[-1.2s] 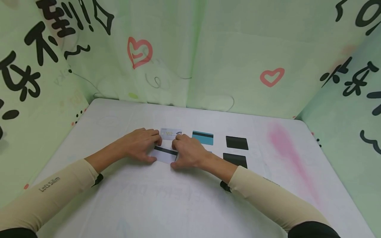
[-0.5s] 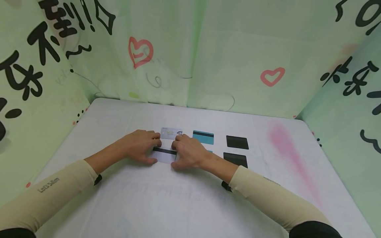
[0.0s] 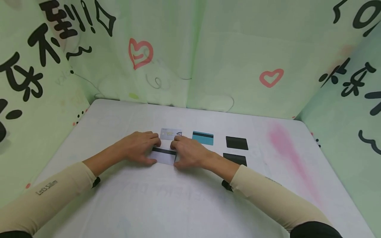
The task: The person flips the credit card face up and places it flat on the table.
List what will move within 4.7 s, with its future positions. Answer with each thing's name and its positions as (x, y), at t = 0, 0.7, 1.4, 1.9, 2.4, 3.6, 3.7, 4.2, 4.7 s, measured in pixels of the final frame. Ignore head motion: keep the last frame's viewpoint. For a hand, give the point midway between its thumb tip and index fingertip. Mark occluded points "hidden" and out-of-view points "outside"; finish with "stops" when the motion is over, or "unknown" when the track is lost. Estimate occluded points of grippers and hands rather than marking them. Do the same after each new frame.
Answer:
white credit card: (163, 156) (163, 157) (162, 156) (163, 155) (165, 154) (175, 154) (176, 153) (182, 152) (184, 150)
right hand: (180, 155) (179, 156) (178, 156) (177, 156) (179, 154) (189, 154) (190, 153) (195, 152) (195, 148)

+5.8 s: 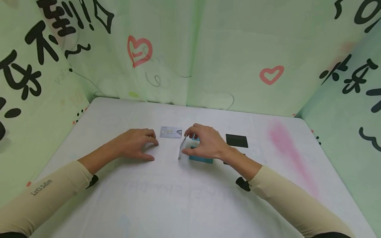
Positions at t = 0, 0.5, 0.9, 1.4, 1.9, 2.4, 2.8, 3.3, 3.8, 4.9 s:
white credit card: (182, 147) (181, 147) (178, 146) (176, 146) (175, 146) (173, 146) (172, 147) (171, 147) stops
left hand: (161, 152) (159, 152) (158, 151) (157, 151) (160, 150) (163, 147) (165, 146) (167, 144) (168, 144) (165, 146)
right hand: (190, 144) (185, 146) (184, 148) stops

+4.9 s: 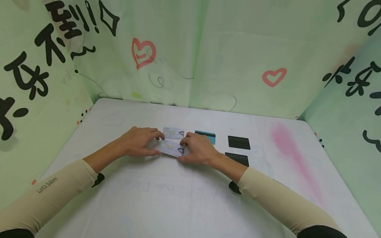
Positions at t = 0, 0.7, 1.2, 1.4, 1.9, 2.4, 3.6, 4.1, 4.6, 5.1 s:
left hand: (167, 147) (167, 147) (166, 149) (166, 149) (166, 149) (166, 149) (176, 144) (188, 140) (196, 137) (201, 136)
right hand: (185, 152) (185, 152) (185, 152) (185, 152) (185, 152) (185, 152) (196, 145) (206, 142) (215, 138) (218, 138)

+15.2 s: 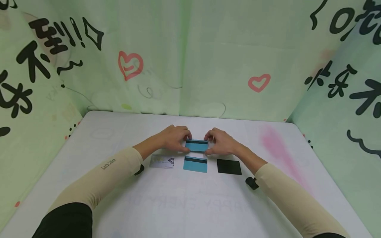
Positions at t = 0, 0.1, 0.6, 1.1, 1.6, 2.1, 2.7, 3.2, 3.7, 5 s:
blue credit card: (197, 145) (197, 146) (198, 145) (199, 145) (201, 145) (204, 144) (207, 142) (209, 140) (211, 139) (213, 139)
right hand: (210, 145) (210, 145) (211, 145) (212, 145) (214, 144) (217, 142) (219, 139) (219, 136) (220, 134) (216, 141)

